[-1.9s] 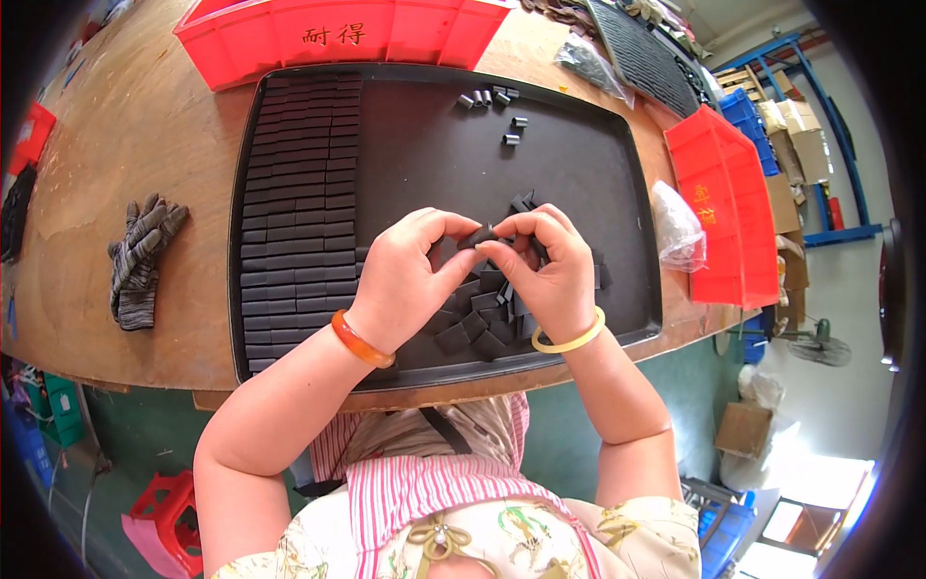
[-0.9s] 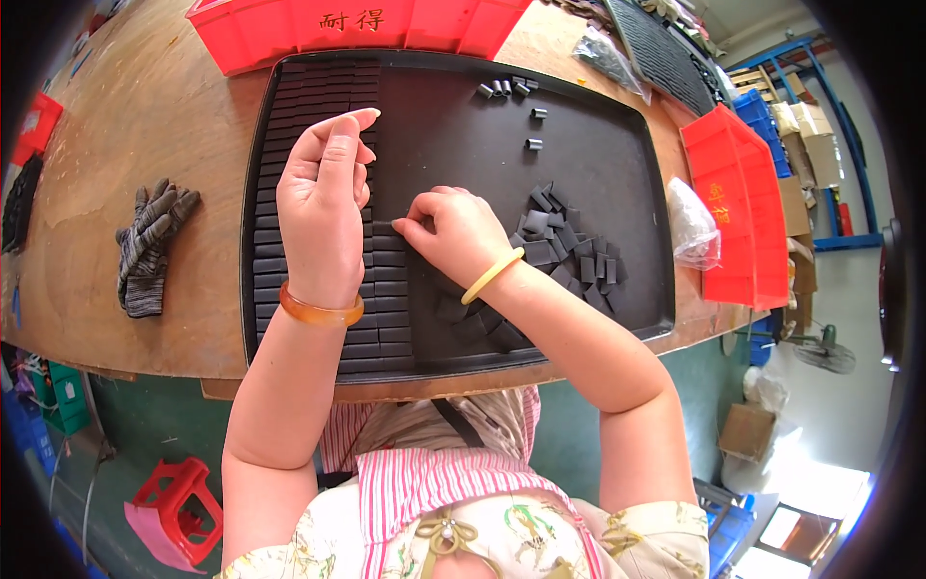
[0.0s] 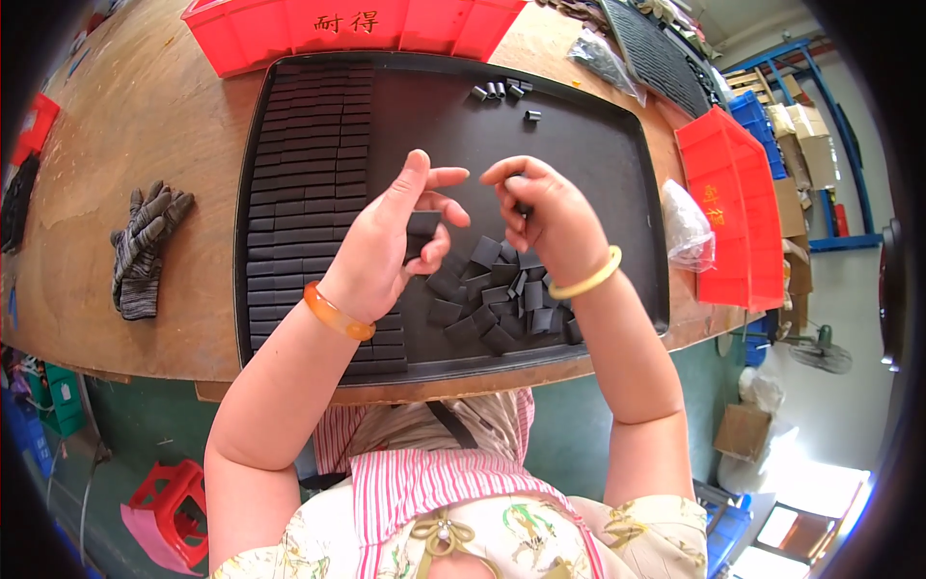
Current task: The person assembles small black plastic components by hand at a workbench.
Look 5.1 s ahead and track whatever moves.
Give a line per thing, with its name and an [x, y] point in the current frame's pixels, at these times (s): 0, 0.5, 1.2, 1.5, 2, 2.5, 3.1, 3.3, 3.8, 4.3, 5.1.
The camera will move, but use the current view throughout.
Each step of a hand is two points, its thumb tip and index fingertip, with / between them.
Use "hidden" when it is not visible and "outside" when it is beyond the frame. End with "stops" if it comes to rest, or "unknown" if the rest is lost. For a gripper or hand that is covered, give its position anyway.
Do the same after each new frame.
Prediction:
black flat sleeve: [422, 227] [494, 209] [490, 227] [483, 218] [484, 224] [411, 218] [384, 215] hidden hidden hidden hidden
black flat sleeve: hidden hidden hidden hidden hidden hidden hidden hidden [421, 241] [471, 185] [477, 196]
small glossy black insert: [522, 207] [524, 215] [526, 225] [510, 212] hidden hidden hidden hidden hidden hidden hidden
small glossy black insert: hidden hidden hidden hidden hidden hidden hidden hidden hidden [526, 218] [511, 203]
left hand: [409, 148]/[464, 178] [485, 228]/[487, 176] [485, 243]/[485, 221] [482, 236]/[481, 213] [491, 241]/[489, 208] [333, 119]/[341, 106] [334, 119]/[367, 114] [391, 136]/[437, 160] [418, 148]/[470, 191] [460, 215]/[465, 172] [474, 217]/[471, 200]
right hand: [519, 182]/[497, 178] [501, 208]/[505, 217] [531, 213]/[523, 207] [507, 211]/[523, 205] [498, 226]/[506, 217] [428, 212]/[436, 211] [423, 182]/[441, 178] [417, 223]/[424, 200] [441, 241]/[453, 230] [482, 208]/[490, 208] [539, 190]/[529, 167]

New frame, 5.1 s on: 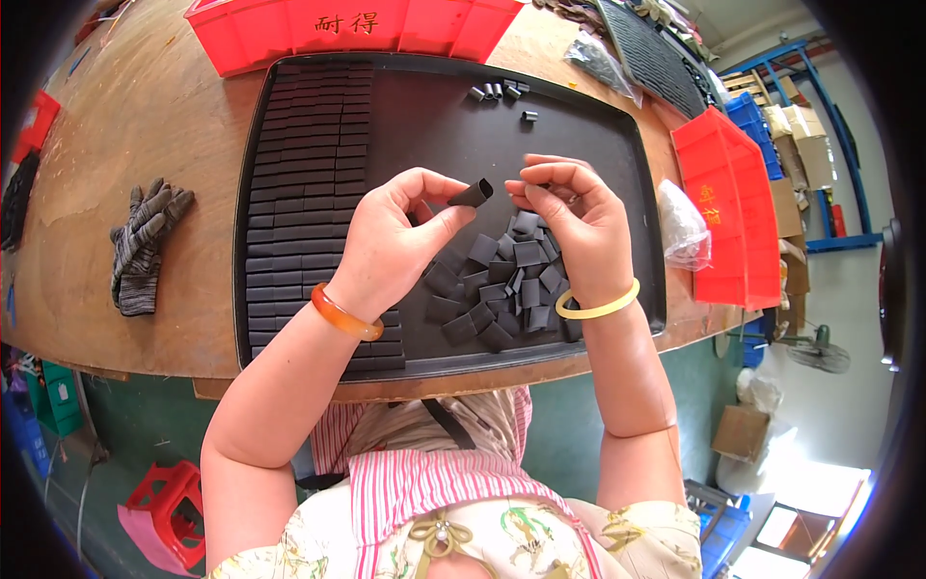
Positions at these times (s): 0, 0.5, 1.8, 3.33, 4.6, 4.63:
black flat sleeve: hidden hidden [373, 197] [462, 189] [473, 182] [469, 182]
small glossy black insert: [530, 116] [530, 116] [530, 116] [536, 113] [462, 183] [458, 183]
left hand: [468, 215]/[465, 198] [473, 227]/[470, 206] [347, 113]/[390, 126] [459, 214]/[458, 191] [435, 180]/[451, 160] [436, 181]/[454, 164]
right hand: [532, 187]/[522, 166] [497, 199]/[508, 192] [414, 173]/[425, 162] [534, 125]/[539, 115] [496, 181]/[490, 180] [494, 183]/[488, 180]

